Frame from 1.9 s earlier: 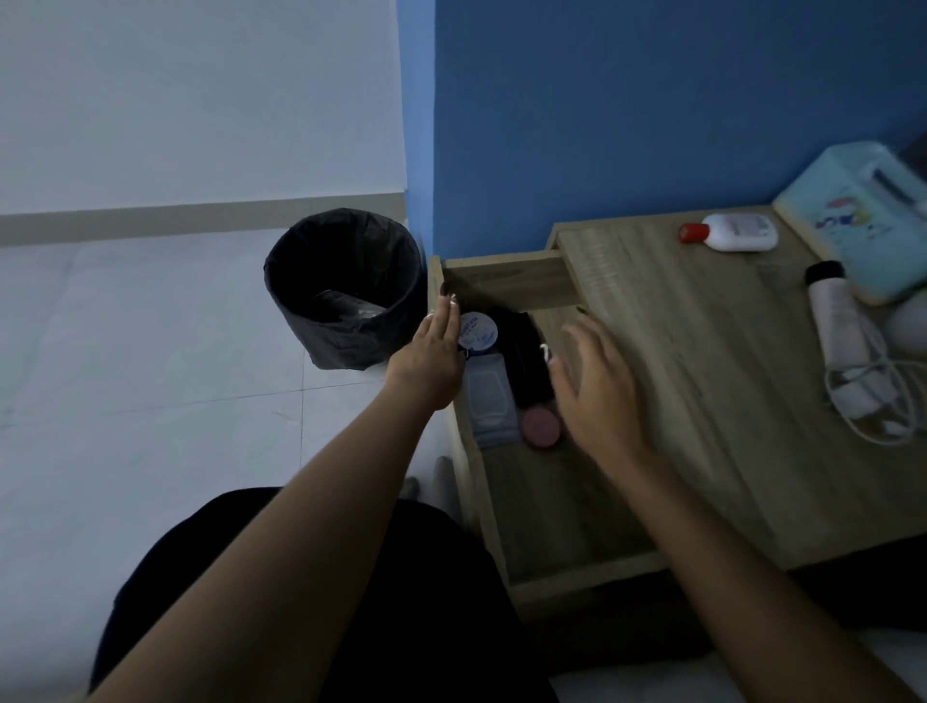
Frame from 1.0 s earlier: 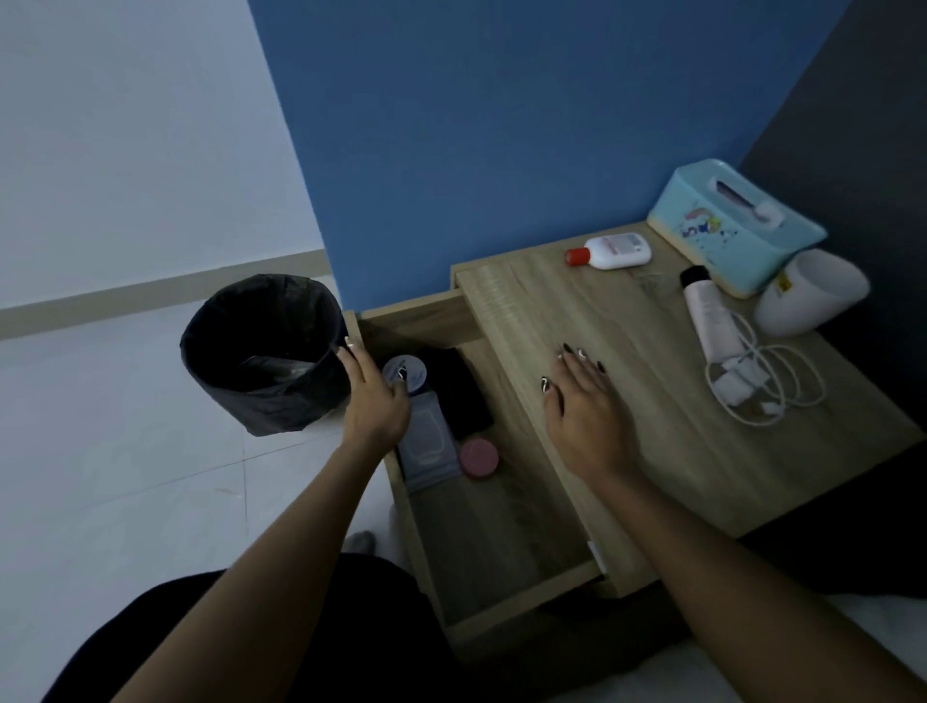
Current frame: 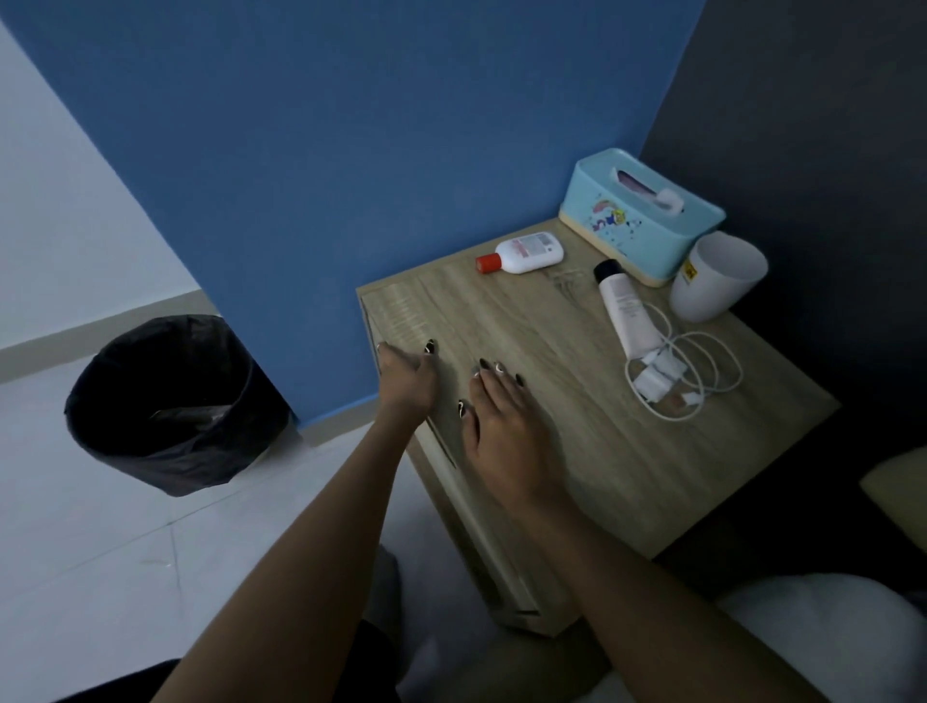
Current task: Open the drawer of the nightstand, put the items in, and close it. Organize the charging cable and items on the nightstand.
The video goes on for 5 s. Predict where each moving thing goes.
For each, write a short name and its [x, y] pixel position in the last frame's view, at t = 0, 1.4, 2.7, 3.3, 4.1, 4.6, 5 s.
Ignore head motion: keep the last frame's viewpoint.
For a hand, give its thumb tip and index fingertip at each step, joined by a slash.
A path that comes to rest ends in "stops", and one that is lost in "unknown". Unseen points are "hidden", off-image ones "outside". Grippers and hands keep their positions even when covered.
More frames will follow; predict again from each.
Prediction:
wooden nightstand drawer: [446, 486] [430, 447] hidden hidden hidden hidden hidden
white charging cable: [684, 371] [684, 371] [792, 210] [840, 173] [726, 133] [707, 126] [710, 212]
left hand: [431, 346]/[400, 346] [433, 355]/[401, 343] [766, 216]/[781, 146] outside/[613, 17] outside outside outside
right hand: [470, 405]/[480, 373] [467, 410]/[473, 378] [792, 231]/[805, 220] outside/[886, 60] outside outside outside

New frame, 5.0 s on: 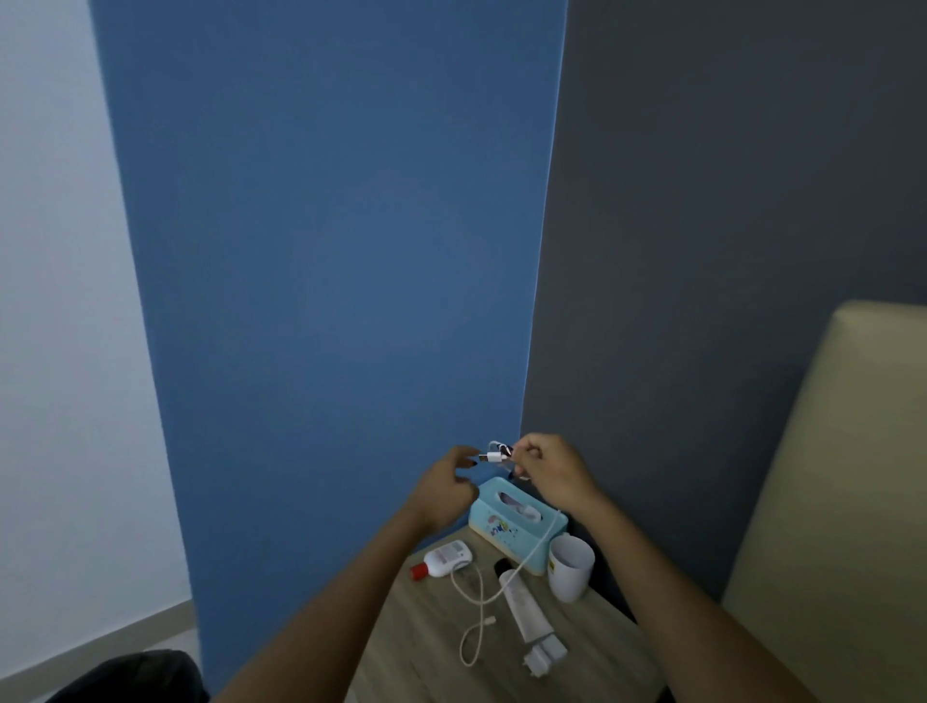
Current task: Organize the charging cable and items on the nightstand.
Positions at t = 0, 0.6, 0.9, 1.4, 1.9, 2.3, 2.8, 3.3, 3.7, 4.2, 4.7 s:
white charging cable: [504, 558] [521, 523] [523, 524] [523, 472] [507, 557] [548, 510] [445, 422] [440, 426] [443, 420] [354, 369] [429, 405]
left hand: [468, 486]/[476, 454] [467, 495]/[464, 463] [486, 461]/[477, 422] [439, 378]/[447, 384] [442, 435]/[460, 404] [459, 436]/[455, 466] [429, 360]/[444, 362] [417, 379]/[438, 348] [426, 379]/[441, 429] [374, 373]/[383, 360] [409, 408]/[395, 457]
right hand: [517, 452]/[510, 464] [521, 418]/[512, 433] [484, 417]/[476, 425] [534, 421]/[514, 431] [454, 484]/[433, 490] [490, 407]/[479, 413] [446, 426]/[435, 446] [421, 438]/[414, 457] [457, 363]/[453, 375] [380, 466]/[358, 475] [458, 392]/[449, 398]

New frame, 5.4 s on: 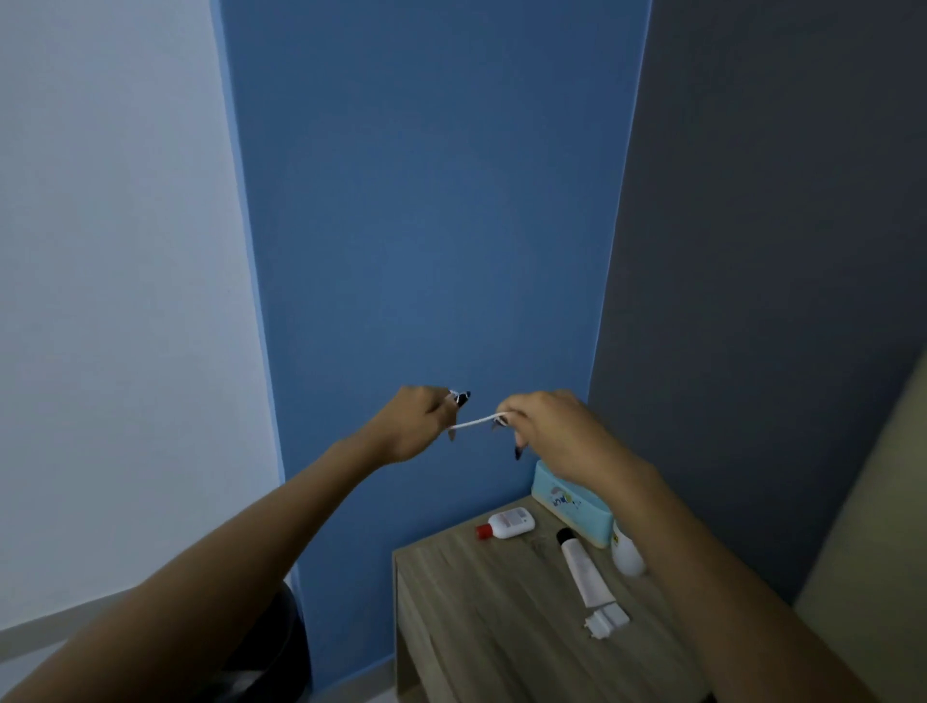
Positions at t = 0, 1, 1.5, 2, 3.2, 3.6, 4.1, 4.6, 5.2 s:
white charging cable: [472, 420] [477, 386] [480, 375] [487, 380] [524, 380] [492, 370] [482, 379] [514, 403] [510, 441]
left hand: [451, 394]/[446, 431] [461, 344]/[464, 378] [456, 341]/[465, 367] [465, 340]/[474, 367] [504, 335]/[513, 372] [466, 339]/[475, 363] [468, 342]/[470, 368] [496, 384]/[499, 390] [493, 424]/[498, 433]
right hand: [518, 414]/[501, 428] [495, 407]/[496, 414] [512, 403]/[498, 383] [504, 408]/[496, 389] [517, 379]/[507, 366] [523, 371]/[514, 404] [516, 383]/[497, 396] [529, 393]/[528, 384] [525, 438]/[523, 432]

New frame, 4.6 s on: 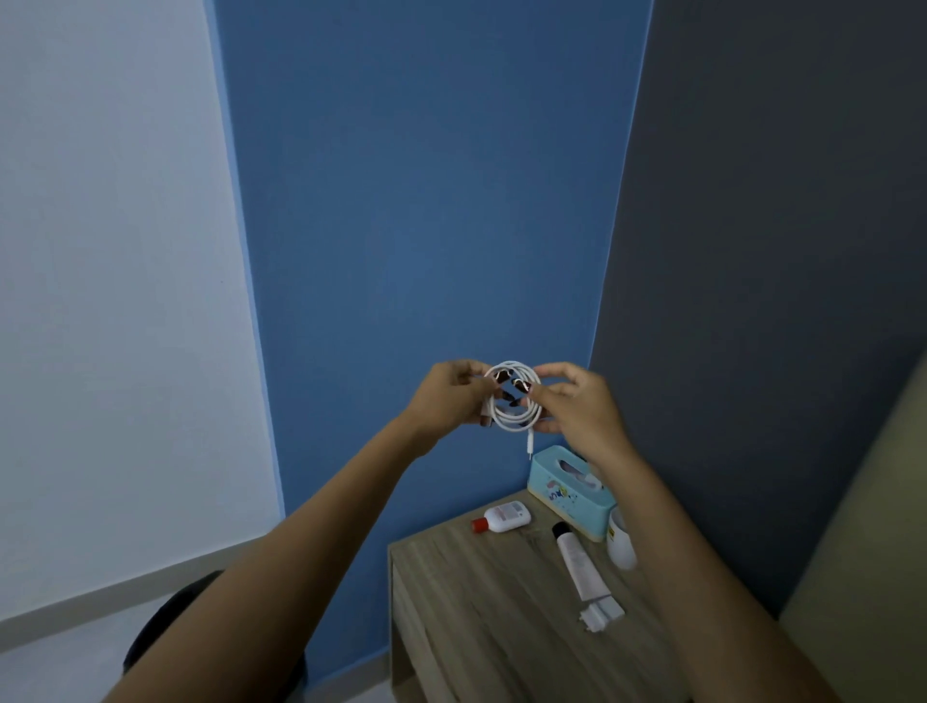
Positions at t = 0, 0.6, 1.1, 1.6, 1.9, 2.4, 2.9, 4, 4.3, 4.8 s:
white charging cable: [513, 397] [508, 436] [554, 460] [668, 569] [681, 618] [690, 621] [687, 613] stops
white charger plug: [601, 613] [601, 613] [601, 613] [601, 613] [601, 613] [601, 613] [601, 613] [645, 583] [636, 582] [634, 585]
left hand: [495, 377]/[498, 384] [491, 418]/[496, 427] [543, 434]/[545, 443] [582, 507]/[586, 508] [580, 544]/[582, 544] [569, 561]/[572, 559] [573, 559]/[574, 549] [647, 594]/[635, 575] [638, 592]/[624, 575] [640, 595]/[621, 580]
right hand: [529, 387]/[528, 378] [523, 433]/[521, 427] [568, 458]/[565, 452] [678, 581]/[673, 572] [694, 629]/[688, 620] [710, 629]/[720, 618] [639, 627]/[643, 612] [637, 663]/[653, 647] stops

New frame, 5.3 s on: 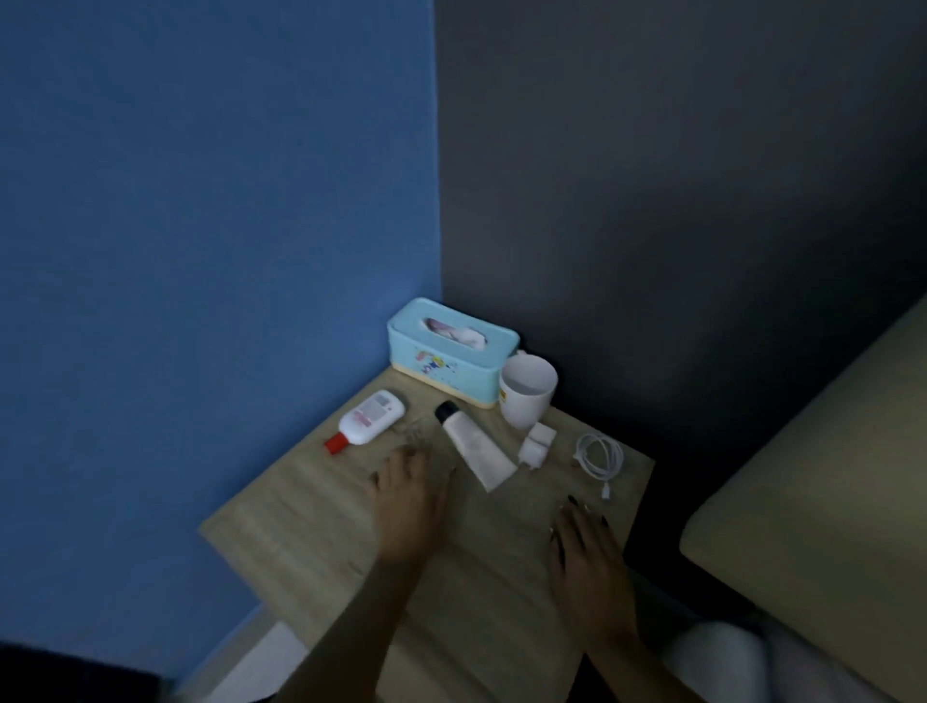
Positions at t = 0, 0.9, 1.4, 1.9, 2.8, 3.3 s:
white bottle with red cap: [368, 419] [366, 413] [368, 415] [378, 408] [379, 403] [387, 370]
pale pink tube with black cap: [475, 446] [440, 420] [444, 429] [440, 410] [449, 405] [428, 372]
left hand: [448, 475]/[426, 459] [369, 440]/[343, 403] [380, 420]/[355, 404] [392, 407]/[366, 377] [396, 428]/[365, 394] [403, 396]/[375, 372]
right hand: [559, 532]/[562, 524] [439, 455]/[465, 404] [441, 426]/[452, 420] [423, 400]/[437, 406] [442, 444]/[456, 406] [417, 400]/[441, 397]

